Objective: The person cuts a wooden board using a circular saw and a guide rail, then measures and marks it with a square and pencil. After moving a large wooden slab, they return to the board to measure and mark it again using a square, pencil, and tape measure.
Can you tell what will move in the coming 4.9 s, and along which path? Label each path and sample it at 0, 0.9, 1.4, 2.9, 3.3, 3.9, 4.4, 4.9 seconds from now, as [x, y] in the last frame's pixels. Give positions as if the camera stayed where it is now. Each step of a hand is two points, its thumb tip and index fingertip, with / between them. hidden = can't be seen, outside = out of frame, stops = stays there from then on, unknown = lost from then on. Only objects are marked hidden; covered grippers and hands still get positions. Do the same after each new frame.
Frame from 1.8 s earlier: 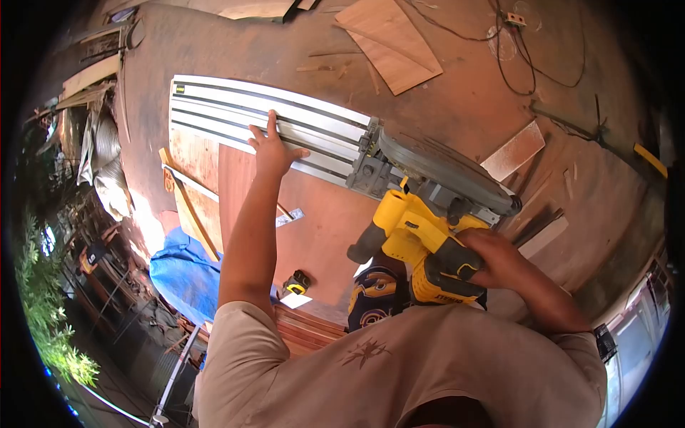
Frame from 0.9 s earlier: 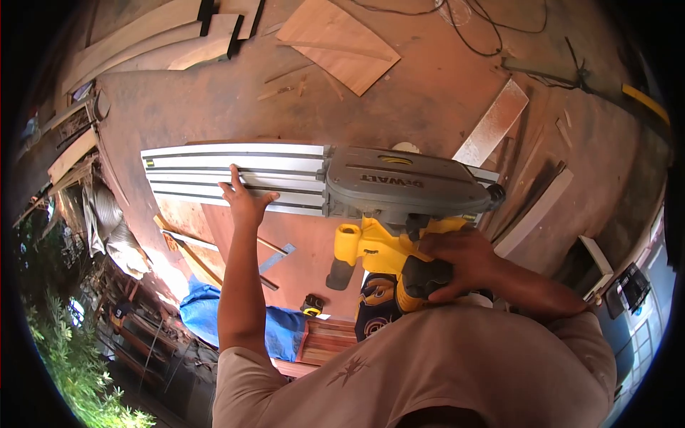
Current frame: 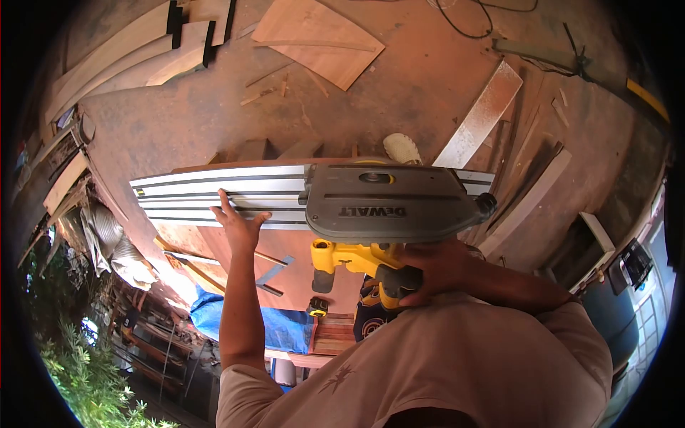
yellow and grey DeWalt circular saw: [387, 223] [384, 219] [374, 217] [342, 217] [344, 216] [346, 208] [342, 204] [335, 204]
aluminium guide rail: [273, 196] [266, 197] [256, 189] [237, 177] [229, 186] [220, 200] [446, 240] [446, 240]
left hand: [268, 215]/[219, 190] [269, 216]/[219, 191] [267, 216]/[220, 191] [258, 224]/[229, 202] [256, 235]/[229, 204] [255, 233]/[236, 201] [272, 267]/[255, 273] [286, 273]/[268, 279]
right hand: [405, 307]/[399, 262] [392, 301]/[388, 259] [382, 279]/[378, 244] [347, 303]/[357, 259] [347, 302]/[361, 264] [347, 293]/[361, 259] [345, 287]/[358, 260] [342, 289]/[354, 262]

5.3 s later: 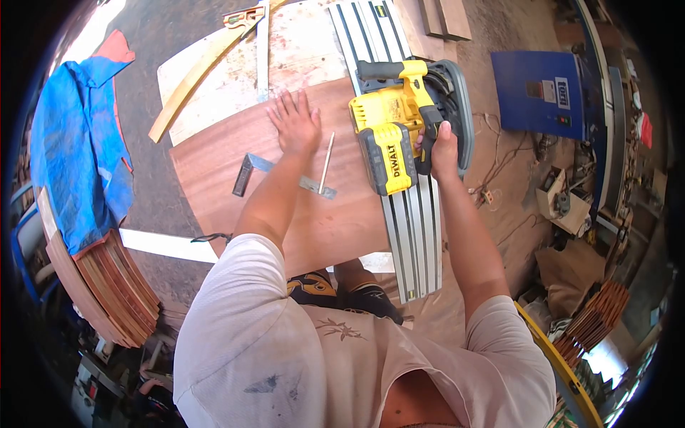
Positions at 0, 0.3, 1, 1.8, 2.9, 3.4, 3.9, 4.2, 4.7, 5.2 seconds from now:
yellow and grey DeWalt circular saw: [410, 118] [409, 117] [408, 112] [399, 127] [167, 109] [177, 113] stops
aluminium guide rail: [411, 214] [411, 214] [411, 214] [411, 214] [411, 214] [387, 171] [394, 192] [423, 223] [487, 299] [482, 322]
steel try square with dark handle: [263, 166] [263, 166] [263, 166] [263, 166] [263, 166] [263, 166] [263, 166] [276, 200] [275, 216] [329, 254]
left hand: [315, 110]/[300, 90] [319, 122]/[304, 102] [319, 150]/[308, 127] [219, 201]/[199, 193] [217, 199]/[197, 191] [222, 192]/[203, 186] [226, 193]/[207, 184] [248, 204]/[240, 198] [243, 224]/[231, 215] [312, 254]/[296, 240]
right hand: [446, 121]/[422, 131] [446, 118]/[422, 129] [429, 120]/[420, 127] [418, 159]/[416, 154] [144, 139]/[150, 131] [415, 186]/[427, 178] [426, 248]/[428, 251] [462, 275]/[457, 280] [506, 341]/[503, 347] [503, 320]/[505, 324]

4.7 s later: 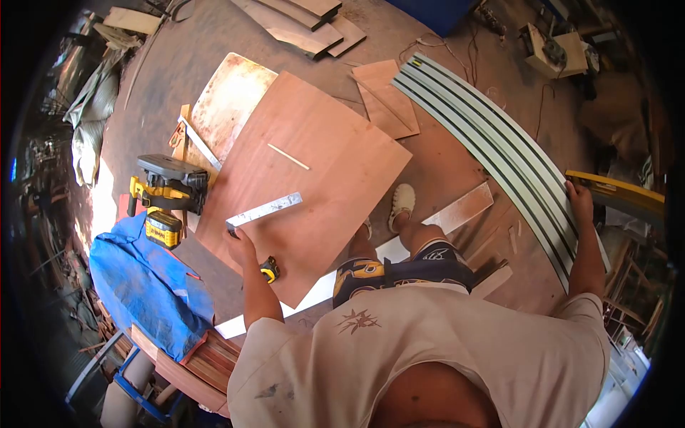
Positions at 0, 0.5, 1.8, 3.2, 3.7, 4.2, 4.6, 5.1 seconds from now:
aluminium guide rail: [514, 155] [537, 186] [530, 171] [501, 143] stops
steel try square with dark handle: [260, 211] [318, 210] [349, 222] [306, 80] stops
left hand: [237, 228]/[228, 228] [292, 217]/[277, 214] [322, 231]/[311, 227] [273, 67]/[273, 68] stops
right hand: [568, 182]/[573, 192] [556, 167]/[563, 170] [544, 150]/[550, 149] [337, 102]/[350, 91] [343, 97]/[344, 103] [343, 98]/[344, 103] [346, 95]/[346, 101] [346, 93]/[346, 99]

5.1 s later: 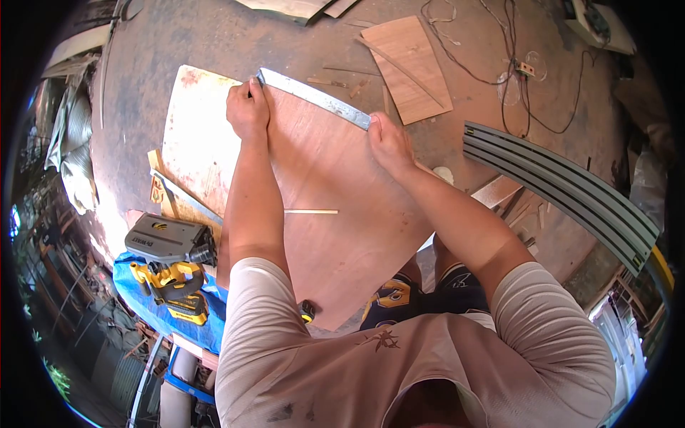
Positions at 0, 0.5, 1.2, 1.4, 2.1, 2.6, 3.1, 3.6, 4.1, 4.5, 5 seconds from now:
steel try square with dark handle: [310, 94] [310, 95] [309, 94] [309, 93] [244, 127] [315, 252] [325, 245] stops
reddish plywood board: [321, 198] [321, 198] [321, 198] [321, 198] [313, 209] [311, 226] stops
left hand: [256, 81]/[252, 84] [255, 80]/[254, 84] [256, 80]/[254, 84] [256, 80]/[253, 85] [216, 181]/[222, 174] [285, 272]/[285, 271] [315, 263]/[294, 268] stops
right hand: [374, 118]/[373, 121] [372, 120]/[373, 125] [367, 122]/[371, 119] [369, 121]/[373, 120] [353, 131]/[365, 120] [344, 132]/[359, 130] [345, 136]/[360, 128] [348, 132]/[363, 128] [348, 127]/[363, 123] [353, 124]/[367, 120] [349, 130]/[366, 128]

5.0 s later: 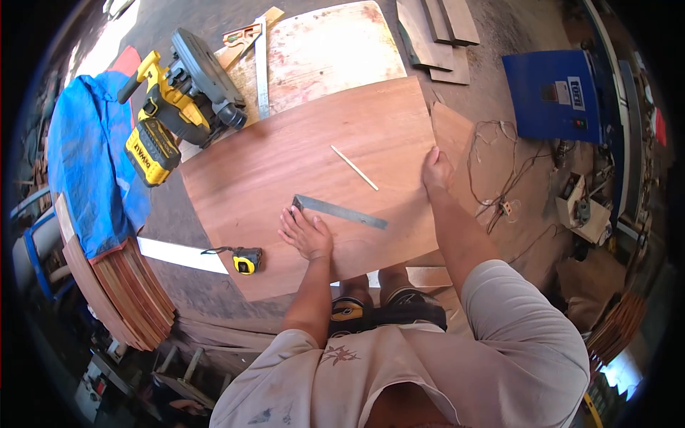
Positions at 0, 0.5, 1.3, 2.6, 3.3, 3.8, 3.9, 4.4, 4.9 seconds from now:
steel try square with dark handle: [334, 210] [334, 210] [328, 193] [377, 93] stops
right hand: [435, 148]/[435, 157] [434, 149]/[434, 157] [434, 150]/[432, 159] [417, 84]/[415, 89] stops

